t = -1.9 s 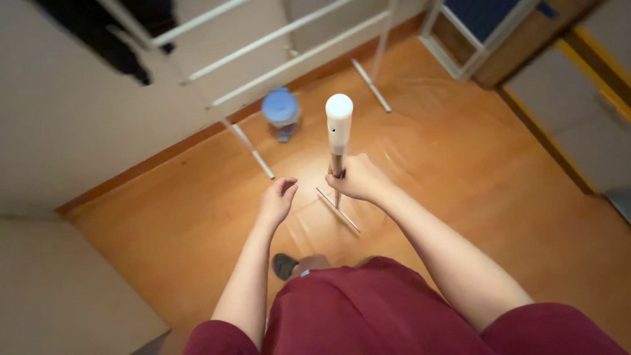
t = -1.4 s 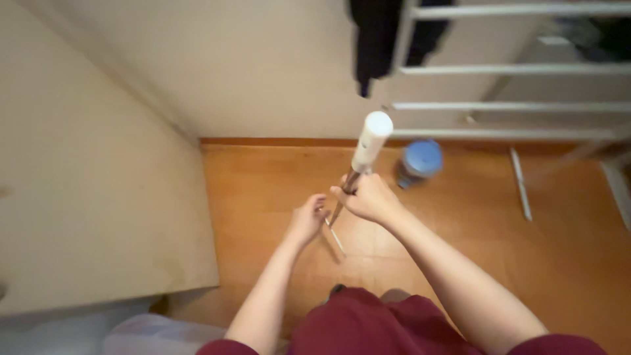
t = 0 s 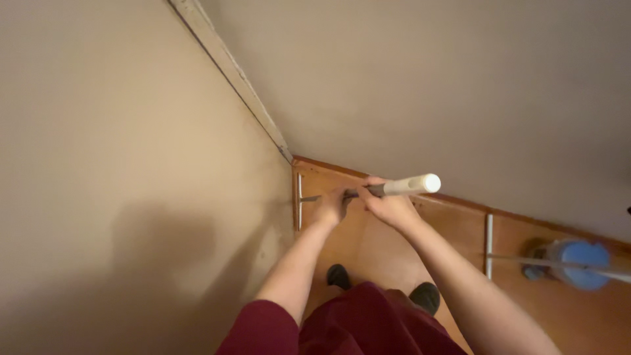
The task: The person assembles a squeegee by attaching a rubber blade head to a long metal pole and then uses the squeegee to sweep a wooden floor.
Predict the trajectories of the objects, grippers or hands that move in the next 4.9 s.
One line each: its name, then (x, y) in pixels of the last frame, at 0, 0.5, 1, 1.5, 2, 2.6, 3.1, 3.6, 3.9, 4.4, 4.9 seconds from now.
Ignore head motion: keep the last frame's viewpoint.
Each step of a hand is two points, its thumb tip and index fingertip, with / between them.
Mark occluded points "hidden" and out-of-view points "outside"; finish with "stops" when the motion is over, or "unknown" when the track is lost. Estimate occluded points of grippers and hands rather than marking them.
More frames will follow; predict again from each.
long-handled metal squeegee with white grip: (352, 193) (314, 180) (315, 186) (389, 223) (328, 181) (410, 224) (529, 334) outside outside outside (382, 263)
left hand: (349, 197)/(349, 193) (311, 186)/(311, 184) (307, 192)/(314, 190) (379, 227)/(387, 226) (325, 185)/(333, 186) (393, 224)/(399, 225) (503, 310)/(501, 312) outside outside outside (368, 264)/(368, 258)
right hand: (360, 189)/(359, 192) (312, 179)/(310, 177) (323, 175)/(324, 186) (399, 208)/(401, 224) (337, 174)/(337, 181) (433, 220)/(428, 228) outside outside outside outside (409, 261)/(410, 270)

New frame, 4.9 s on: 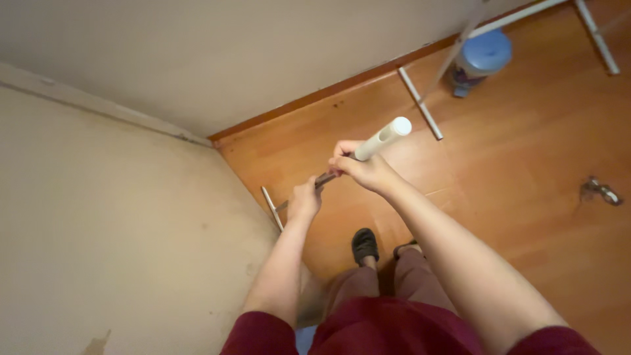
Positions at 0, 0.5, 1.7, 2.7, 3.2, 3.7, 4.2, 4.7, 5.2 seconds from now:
long-handled metal squeegee with white grip: (323, 178) (323, 187) outside outside (556, 161) (318, 147) (223, 149) (184, 126) (258, 117)
left hand: (321, 187)/(319, 182) (320, 193)/(317, 190) outside (590, 193)/(592, 185) (520, 183)/(520, 164) (315, 154)/(313, 149) (230, 157)/(228, 154) (198, 138)/(195, 134) (253, 125)/(258, 124)
right hand: (332, 160)/(339, 168) (331, 173)/(336, 179) outside outside (564, 149)/(553, 162) (330, 138)/(330, 139) (216, 139)/(217, 139) (171, 106)/(173, 107) (260, 103)/(260, 104)

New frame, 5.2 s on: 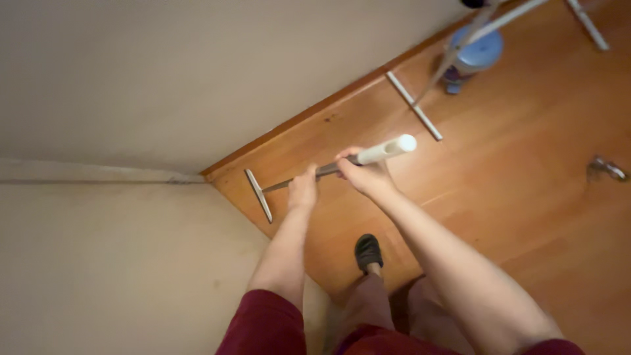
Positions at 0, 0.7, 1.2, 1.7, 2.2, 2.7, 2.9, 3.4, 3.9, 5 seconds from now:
long-handled metal squeegee with white grip: (326, 170) (590, 232) outside outside outside outside outside outside outside outside
crumpled shiny wrapper with dust and hair: (607, 169) (607, 169) (607, 169) (607, 169) (607, 169) outside outside outside hidden outside
left hand: (313, 174)/(316, 172) (550, 218)/(553, 219) outside outside outside outside outside outside outside outside
right hand: (340, 160)/(338, 161) outside outside outside outside outside outside outside outside outside

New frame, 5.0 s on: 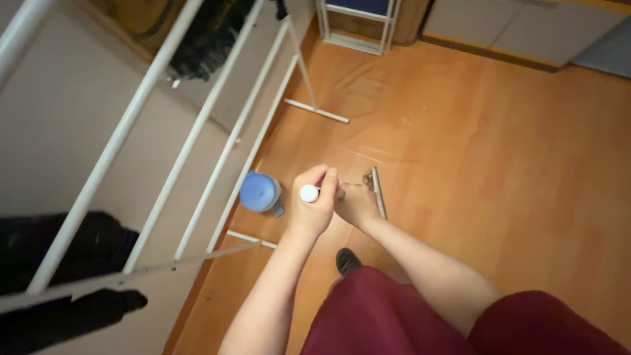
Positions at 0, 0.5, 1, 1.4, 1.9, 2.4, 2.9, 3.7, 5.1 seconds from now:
long-handled metal squeegee with white grip: (339, 194) (334, 197) (387, 212) (365, 243) outside outside outside outside outside
crumpled shiny wrapper with dust and hair: (369, 180) (362, 291) outside outside stops
left hand: (334, 169)/(334, 190) (356, 195)/(345, 191) (369, 250)/(365, 238) (336, 292)/(331, 281) outside outside outside outside outside
right hand: (334, 191)/(339, 200) (323, 204)/(322, 194) (376, 219)/(381, 216) (359, 255)/(362, 249) outside outside outside outside outside

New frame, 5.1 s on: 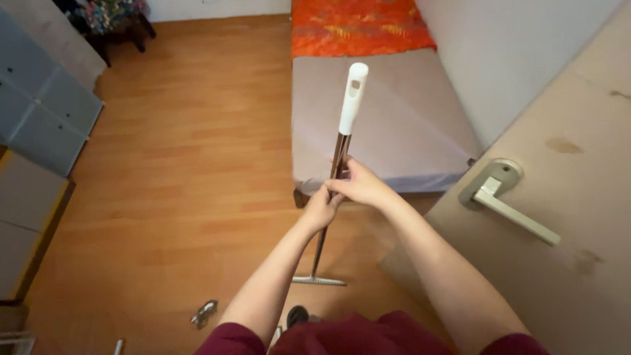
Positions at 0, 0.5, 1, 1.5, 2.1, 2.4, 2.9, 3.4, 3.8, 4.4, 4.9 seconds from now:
long-handled metal squeegee with white grip: (334, 177) (300, 199) (253, 214) (270, 208) (303, 184) (311, 187) (368, 226) (394, 215) (404, 204) (369, 192) (337, 192)
left hand: (343, 194)/(338, 184) (311, 207)/(306, 190) (268, 228)/(256, 216) (284, 220)/(275, 214) (301, 186)/(276, 176) (324, 173)/(306, 159) (363, 193)/(356, 209) (392, 199)/(390, 211) (406, 198)/(404, 207) (358, 185)/(357, 192) (316, 186)/(317, 195)
right hand: (330, 184)/(332, 164) (283, 193)/(289, 197) (224, 207)/(238, 206) (248, 199)/(256, 199) (283, 173)/(290, 174) (302, 193)/(300, 190) (363, 240)/(355, 232) (396, 223)/(395, 223) (403, 210)/(404, 212) (375, 192)/(375, 194) (349, 189)/(349, 193)

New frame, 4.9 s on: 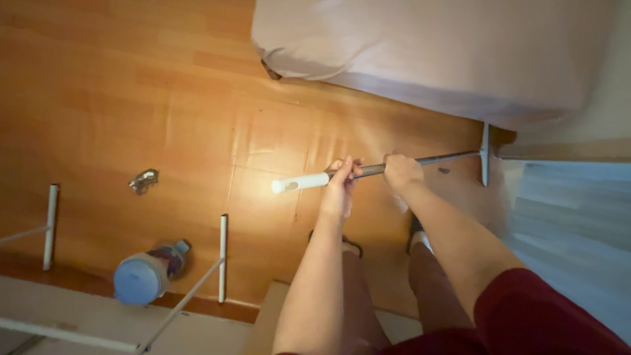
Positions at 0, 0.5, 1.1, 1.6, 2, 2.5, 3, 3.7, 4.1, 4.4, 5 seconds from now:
long-handled metal squeegee with white grip: (375, 170) (346, 156) (344, 196) (310, 270) (317, 322) outside outside (426, 317) (401, 334) (419, 304) (317, 349)
left hand: (348, 161)/(345, 176) (303, 144)/(304, 158) (298, 193)/(297, 209) (259, 296)/(265, 315) outside outside outside outside outside outside outside
right hand: (392, 164)/(388, 167) (362, 152)/(362, 156) (351, 194)/(363, 193) (323, 256)/(331, 251) (331, 298)/(335, 287) outside/(328, 353) (356, 336)/(360, 325) (406, 274)/(399, 269) (377, 290)/(379, 292) (404, 269)/(404, 264) (315, 310)/(318, 304)

